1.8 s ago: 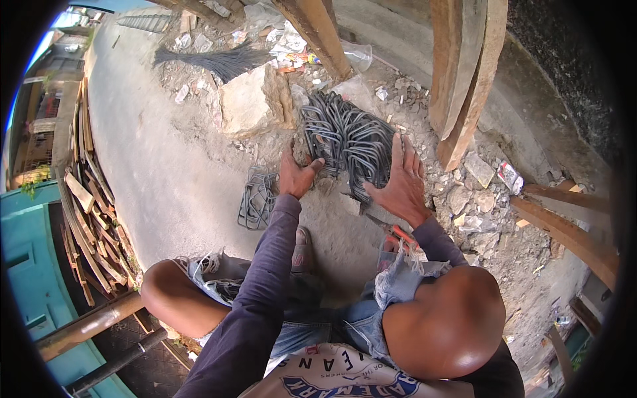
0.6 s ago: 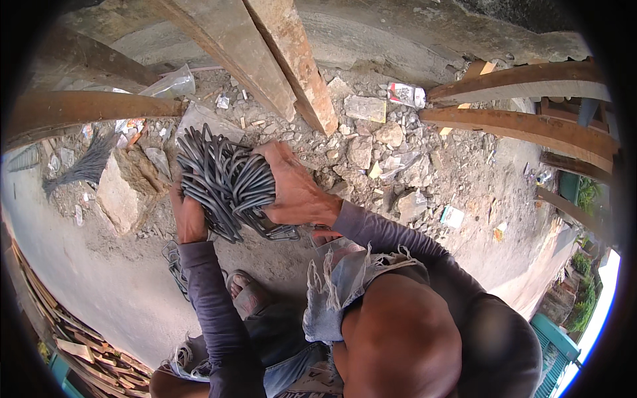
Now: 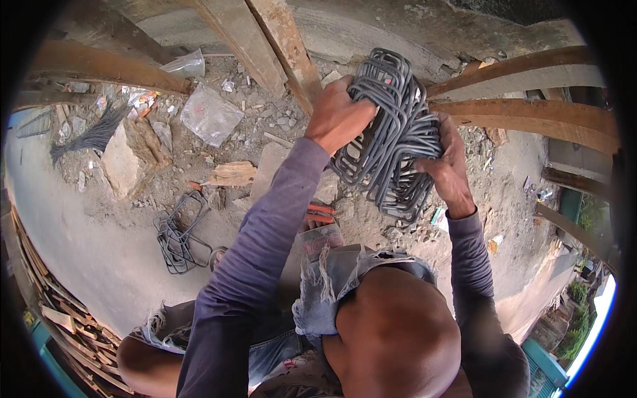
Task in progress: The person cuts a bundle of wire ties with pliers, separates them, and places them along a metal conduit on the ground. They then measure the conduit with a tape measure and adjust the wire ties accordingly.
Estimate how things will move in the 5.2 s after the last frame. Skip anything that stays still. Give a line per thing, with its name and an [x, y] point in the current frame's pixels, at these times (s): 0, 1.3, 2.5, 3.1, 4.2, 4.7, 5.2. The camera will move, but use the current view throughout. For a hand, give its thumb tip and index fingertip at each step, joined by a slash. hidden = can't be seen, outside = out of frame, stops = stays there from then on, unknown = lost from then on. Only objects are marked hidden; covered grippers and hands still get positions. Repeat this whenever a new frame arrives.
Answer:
large bundle of steel stirrups: [390, 134] [383, 104] stops
orange-handled pliers: [317, 213] [311, 209] [384, 178] [404, 126] [404, 126] [404, 126] hidden
left hand: [374, 101]/[364, 99] [189, 223]/[161, 227] [175, 242]/[169, 241] [186, 223]/[189, 226] unknown
right hand: [419, 162]/[425, 114] [316, 217]/[319, 205] [384, 190]/[379, 196] [311, 251]/[310, 192] unknown

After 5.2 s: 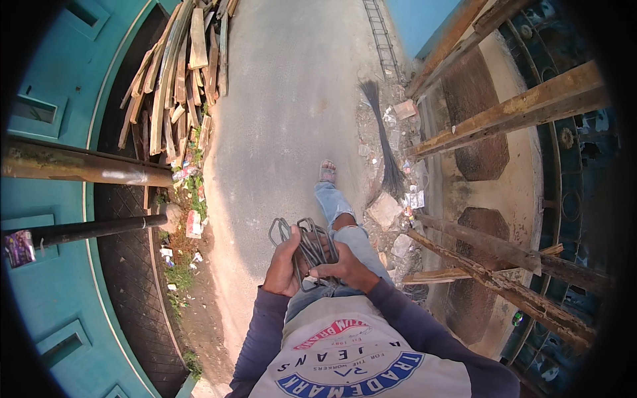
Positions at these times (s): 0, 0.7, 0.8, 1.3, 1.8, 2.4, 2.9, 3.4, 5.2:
small bunch of steel stirrups: [309, 251] [304, 16] outside outside outside outside outside outside outside
left hand: [291, 226]/[316, 234] [293, 11]/[300, 18] outside outside outside outside outside outside outside
right hand: [314, 272]/[307, 244] [316, 17]/[309, 21] outside/[306, 2] outside outside outside outside outside outside

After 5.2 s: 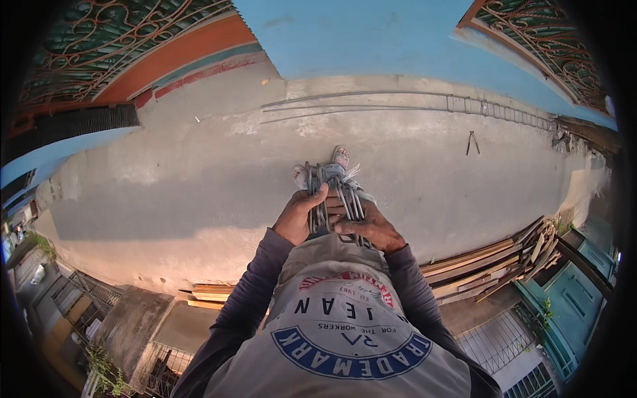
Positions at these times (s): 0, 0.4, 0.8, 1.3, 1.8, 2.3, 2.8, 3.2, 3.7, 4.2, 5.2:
small bunch of steel stirrups: [333, 199] [318, 182] [324, 174] [333, 169] [342, 169] [340, 175] [317, 178] [259, 161] [250, 148] [260, 143] [255, 122]
long steel rebar cage: [448, 102] [448, 102] [448, 102] [448, 102] [448, 102] [448, 102] [448, 102] [448, 102] [448, 102] [351, 99] [349, 103]
left hand: [324, 186]/[341, 194] [299, 168]/[319, 176] [315, 172]/[332, 181] [315, 158]/[337, 171] [326, 159]/[348, 168] [335, 169]/[349, 171] [317, 182]/[318, 178] [262, 158]/[266, 159] [251, 145]/[253, 147] [261, 139]/[263, 142] [257, 118]/[258, 120]
right hand: [338, 228]/[337, 205] [331, 196]/[327, 188] [325, 188]/[321, 178] [341, 196]/[335, 165] [342, 196]/[333, 171] [340, 204]/[330, 176] [330, 195]/[325, 169] [332, 153]/[338, 154] [314, 119]/[313, 94] [319, 105]/[316, 98] [319, 110]/[317, 105]

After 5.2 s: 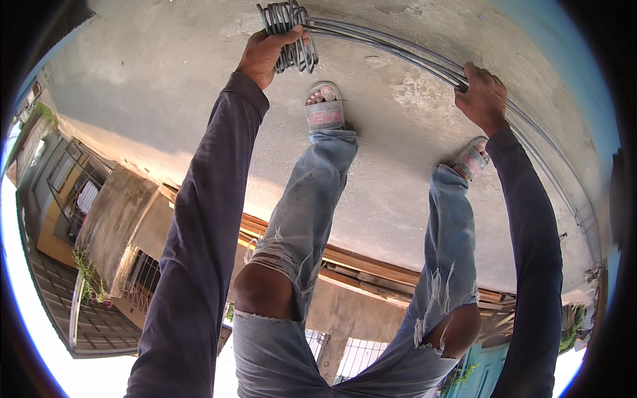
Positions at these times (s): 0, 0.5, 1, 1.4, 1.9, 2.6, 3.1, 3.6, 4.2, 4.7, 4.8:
small bunch of steel stirrups: [290, 36] [309, 35] [310, 39] [334, 43] [423, 58] [311, 41] [285, 48] [288, 61] [281, 59] [293, 57] [299, 56]
long steel rebar cage: [523, 127] [526, 134] [527, 131] [529, 132] [538, 139] [539, 143] [541, 143] [527, 129] stops
few rectangular steel stirrups: hidden hidden hidden hidden hidden [440, 66] [440, 66] [436, 64] [551, 154] [553, 161] [553, 161]
left hand: [299, 30]/[302, 29] [326, 41]/[323, 41] [310, 32]/[313, 30] [339, 37]/[341, 33] [418, 54]/[416, 51] [299, 31]/[303, 31] [277, 38]/[279, 43] [279, 55]/[281, 57] [271, 54]/[272, 56] [288, 51]/[290, 53] [292, 50]/[295, 52]
right hand: [466, 88]/[469, 75] [467, 90]/[470, 77] [465, 89]/[469, 76] [465, 93]/[468, 78] [462, 81]/[464, 66] [465, 86]/[464, 66] [459, 79]/[464, 54] [444, 79]/[460, 81] [558, 168]/[560, 177] [361, 48]/[399, 49] [364, 39]/[401, 43]

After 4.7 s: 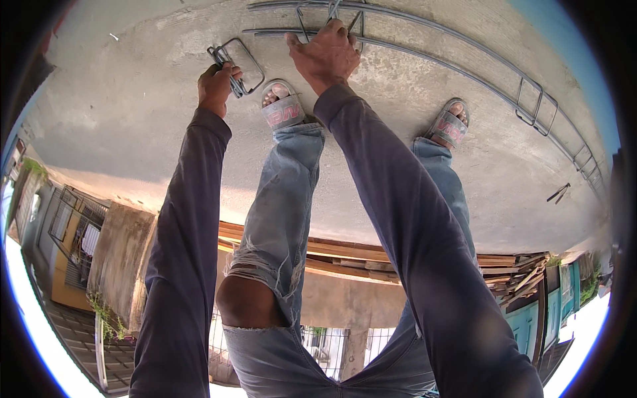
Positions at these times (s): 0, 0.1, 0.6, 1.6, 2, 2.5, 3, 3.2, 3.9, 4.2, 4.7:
small bunch of steel stirrups: [237, 67] [242, 64] [227, 70] [343, 391] [494, 381] [514, 348] [492, 315] [520, 311] [575, 295] [587, 292] [599, 281]
few rectangular steel stirrups: [331, 20] [336, 19] [435, 43] [510, 88] [510, 88] [510, 88] hidden hidden hidden hidden hidden
left hand: [229, 63]/[234, 63] [233, 60]/[238, 61] [218, 65]/[224, 66] outside/[339, 386] [495, 384]/[492, 375] [509, 353]/[507, 347] [549, 324]/[551, 318] [579, 294]/[580, 288] [585, 292]/[585, 287] [584, 295]/[585, 292] [598, 282]/[598, 280]
right hand: [294, 39]/[335, 29] [296, 29]/[336, 23] [444, 41]/[448, 49] [367, 325]/[367, 321] [462, 357]/[461, 345] [510, 353]/[509, 347] [493, 318]/[490, 315] [494, 303]/[489, 304] [574, 296]/[573, 295] [586, 295]/[586, 294] [590, 290]/[590, 287]

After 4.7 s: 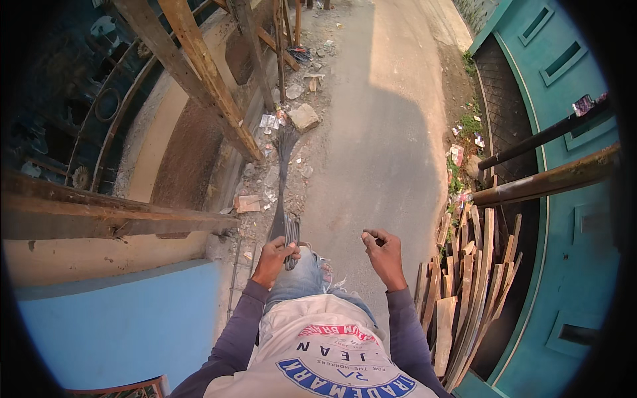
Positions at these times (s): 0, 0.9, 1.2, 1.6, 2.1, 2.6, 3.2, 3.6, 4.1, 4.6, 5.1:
small bunch of steel stirrups: [292, 242] [327, 36] [324, 27] [293, 49] hidden hidden hidden hidden hidden hidden hidden
orange-handled pliers: [298, 50] [298, 50] [298, 50] [298, 50] [298, 52] [324, 21] [370, 11] [397, 45] [446, 109] [467, 157] [426, 115]
left hand: [294, 245]/[296, 244] [330, 34]/[331, 38] [324, 26]/[326, 28] [293, 48]/[290, 53] [296, 52]/[294, 55] [322, 24]/[319, 27] [360, 13]/[364, 14] [386, 49]/[392, 49] [438, 129]/[437, 122] [456, 179]/[456, 171] [408, 127]/[414, 124]
right hand: [364, 236]/[365, 234] [411, 145]/[413, 151] [426, 53]/[426, 58] [420, 68]/[423, 75] [404, 67]/[408, 71] [392, 34]/[393, 39] [373, 13]/[373, 18] [399, 41]/[402, 45] [443, 96]/[440, 96] [468, 145]/[459, 141] [442, 112]/[439, 115]

